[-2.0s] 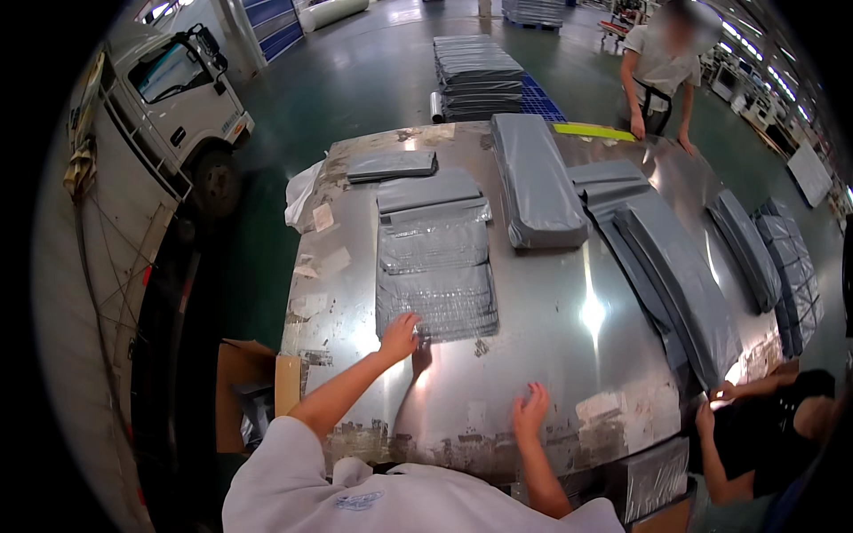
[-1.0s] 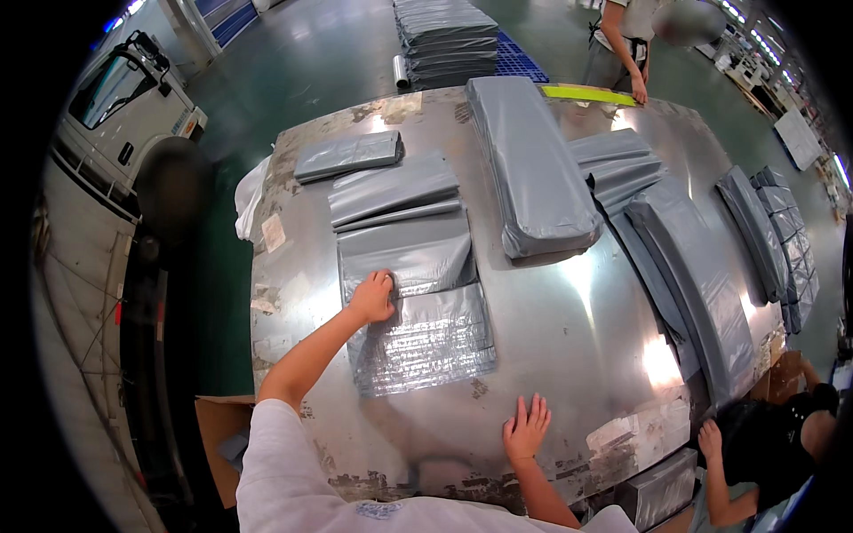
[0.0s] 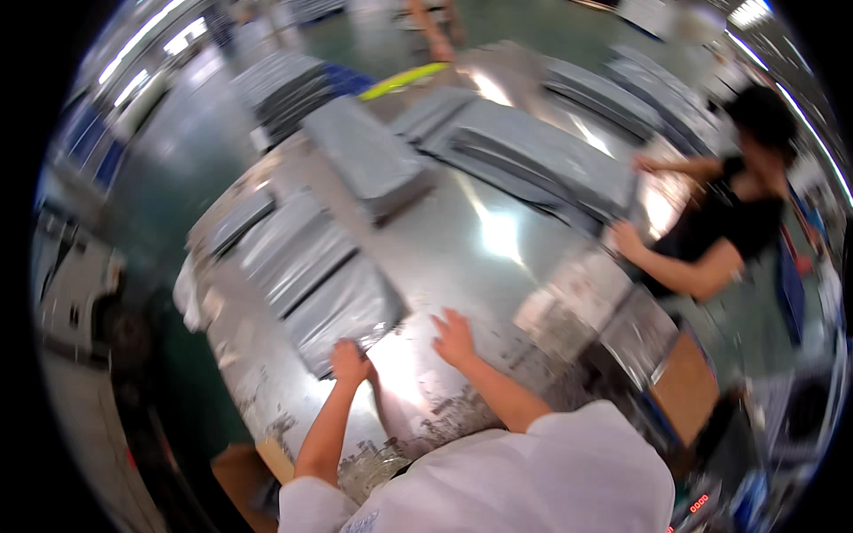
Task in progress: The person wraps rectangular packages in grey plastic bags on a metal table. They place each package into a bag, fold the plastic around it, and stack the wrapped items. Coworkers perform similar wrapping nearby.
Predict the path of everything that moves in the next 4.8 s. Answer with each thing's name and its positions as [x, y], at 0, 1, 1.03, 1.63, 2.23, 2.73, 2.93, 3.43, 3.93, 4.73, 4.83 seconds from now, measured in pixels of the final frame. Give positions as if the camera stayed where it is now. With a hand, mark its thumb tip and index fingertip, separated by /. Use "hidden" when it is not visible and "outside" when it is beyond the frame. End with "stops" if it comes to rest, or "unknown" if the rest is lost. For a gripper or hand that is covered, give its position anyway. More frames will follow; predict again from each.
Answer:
grey plastic mailer bag: [324, 286] [318, 277] [318, 277] [318, 277] [318, 277] [318, 277] [318, 277] [318, 277] [318, 277] [309, 264] [305, 267]
blue tissue pack: hidden [754, 502] [754, 502] [754, 502] [722, 444] [593, 432] [494, 439] [465, 366] [396, 388] [403, 389] [403, 389]
left hand: [365, 359]/[350, 339] [421, 412]/[407, 393] [420, 412]/[407, 393] [420, 408]/[407, 390] [421, 407]/[408, 389] [430, 405]/[417, 388] [428, 404]/[413, 390] [446, 356]/[435, 346] [371, 394]/[362, 381] [319, 345]/[313, 338] [313, 340]/[308, 337]
right hand: [440, 338]/[437, 315] [517, 388]/[521, 388] [517, 388]/[520, 388] [547, 374]/[545, 371] [665, 377]/[661, 379] [480, 336]/[478, 338] [383, 373]/[364, 363] [499, 304]/[514, 298] [449, 370]/[459, 343] [380, 284]/[380, 281] [370, 279]/[371, 276]

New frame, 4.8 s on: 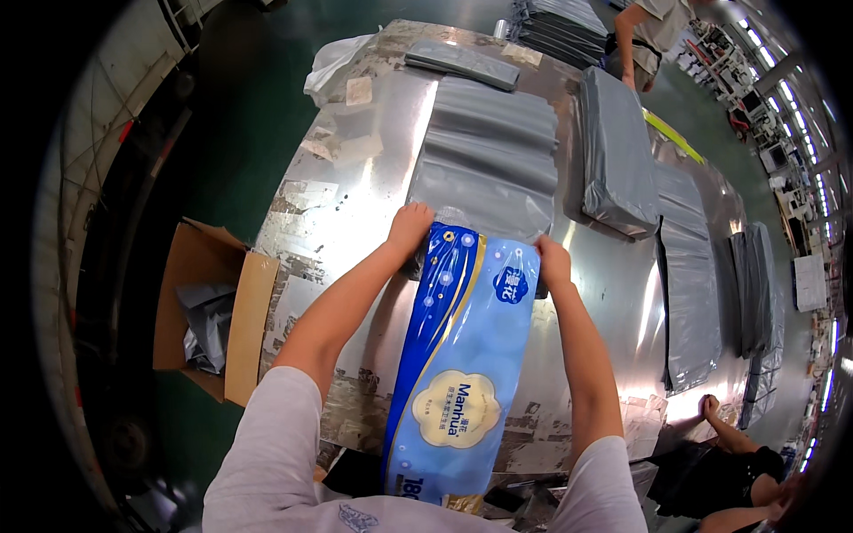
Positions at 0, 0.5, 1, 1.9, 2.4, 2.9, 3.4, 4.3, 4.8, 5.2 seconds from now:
grey plastic mailer bag: [486, 167] [492, 171] [488, 185] [474, 283] [477, 284] [470, 276] [479, 278] [540, 240] [654, 127] [656, 141]
left hand: [427, 231]/[427, 222] [431, 224]/[430, 214] [413, 276]/[411, 279] [353, 434]/[340, 440] [481, 449]/[479, 438] [215, 388]/[214, 385] [375, 394]/[402, 389] [475, 345]/[463, 302] [631, 177]/[611, 162] [465, 412]/[467, 418]
right hand: [537, 248]/[539, 247] [552, 264]/[553, 264] [525, 312]/[532, 316] [490, 450]/[494, 455] [486, 438]/[479, 441] [490, 438]/[486, 431] [506, 429]/[487, 415] [580, 358]/[567, 347] [698, 208]/[684, 210] [532, 377]/[552, 361]

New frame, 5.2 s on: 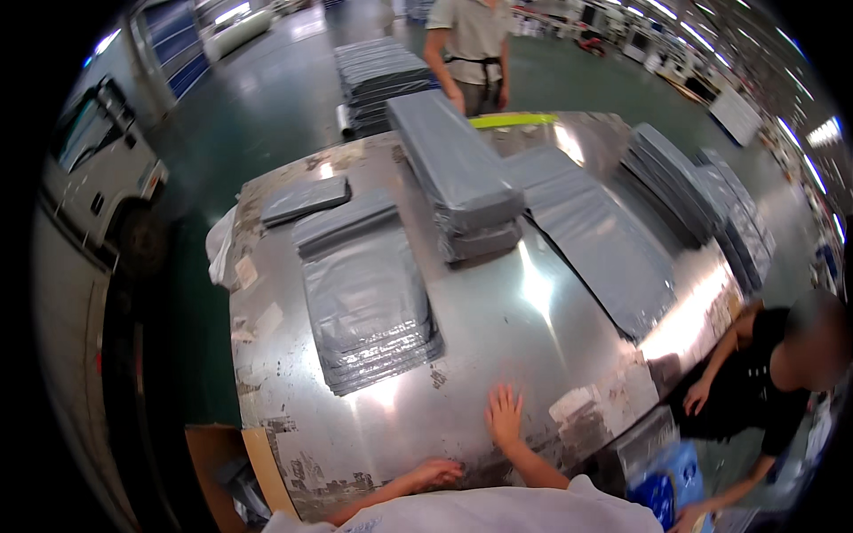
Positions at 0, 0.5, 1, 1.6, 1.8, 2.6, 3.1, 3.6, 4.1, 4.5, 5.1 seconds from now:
left hand: [452, 466]/[460, 468] [425, 463]/[429, 482] [418, 445]/[430, 472] stops
right hand: [488, 412]/[495, 392] [479, 456]/[486, 436] [476, 484]/[492, 467] stops

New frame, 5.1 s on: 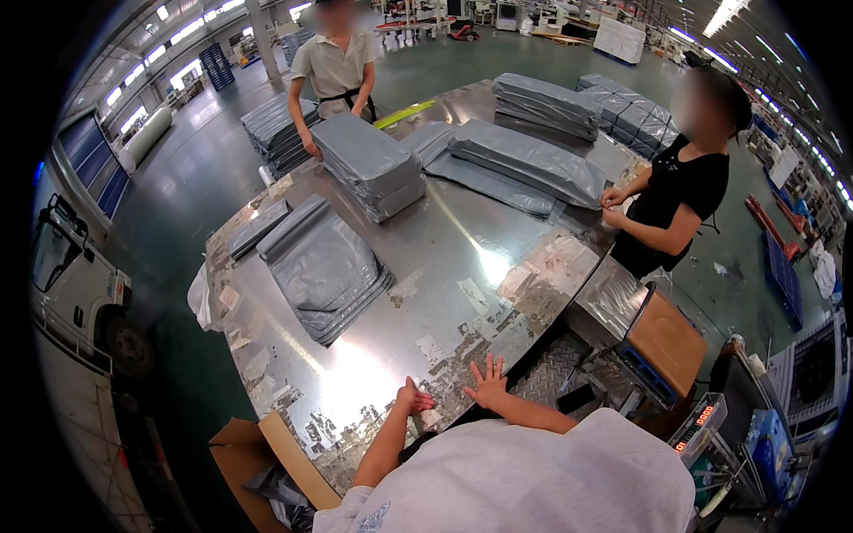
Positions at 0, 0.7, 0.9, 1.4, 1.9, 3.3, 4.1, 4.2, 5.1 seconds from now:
blue tissue pack: [769, 450] [769, 450] [769, 450] [769, 450] [769, 450] [386, 315] [352, 288] [359, 309] [389, 332]
left hand: [408, 375]/[430, 398] [407, 375]/[429, 398] [408, 375]/[430, 399] [407, 377]/[428, 399] [412, 373]/[430, 396] [409, 384]/[408, 381] [369, 337]/[340, 331] [365, 350]/[347, 347] [303, 290]/[301, 288]

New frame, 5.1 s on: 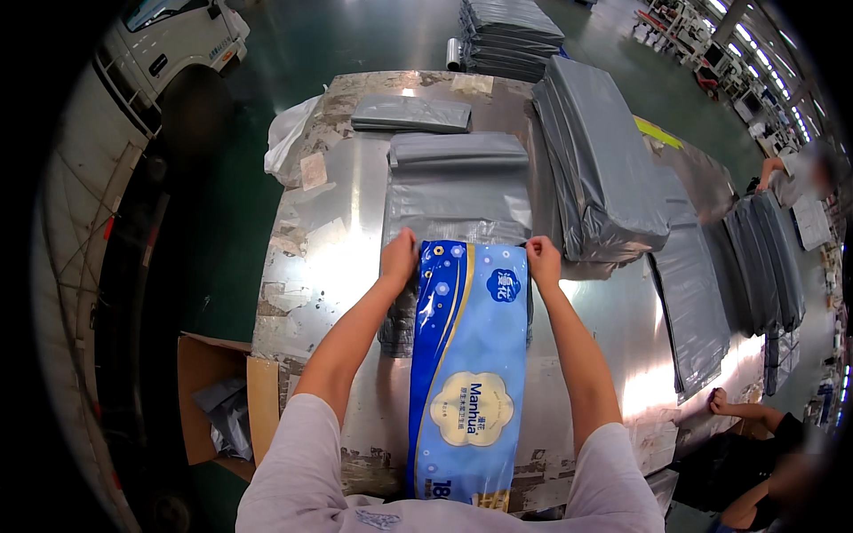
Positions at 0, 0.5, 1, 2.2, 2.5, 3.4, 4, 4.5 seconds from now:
grey plastic mailer bag: [458, 193] [460, 198] [469, 353] [470, 309] [470, 306] [472, 291] [492, 298] [651, 125]
left hand: [411, 247]/[411, 244] [405, 276]/[404, 275] [394, 497]/[390, 492] [475, 477]/[477, 470] [277, 437]/[274, 435] [384, 397]/[392, 400] [433, 398]/[429, 364] [627, 188]/[602, 170]
right hand: [530, 248]/[531, 248] [523, 280]/[525, 281] [503, 494]/[505, 490] [490, 463]/[485, 465] [500, 460]/[493, 460] [520, 409]/[514, 415] [545, 403]/[531, 385] [719, 214]/[696, 204]

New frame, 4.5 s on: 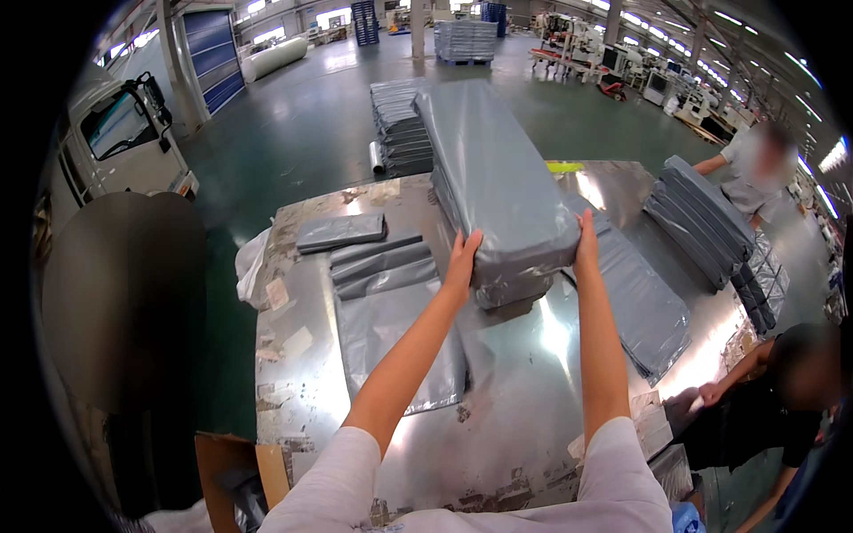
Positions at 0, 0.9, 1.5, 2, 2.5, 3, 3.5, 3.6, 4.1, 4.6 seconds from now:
left hand: [477, 242]/[468, 234] [409, 494]/[414, 510] [407, 483]/[419, 504] [409, 485]/[421, 505] unknown
right hand: [581, 219]/[566, 221] [495, 490]/[507, 472] [497, 512]/[514, 495] unknown

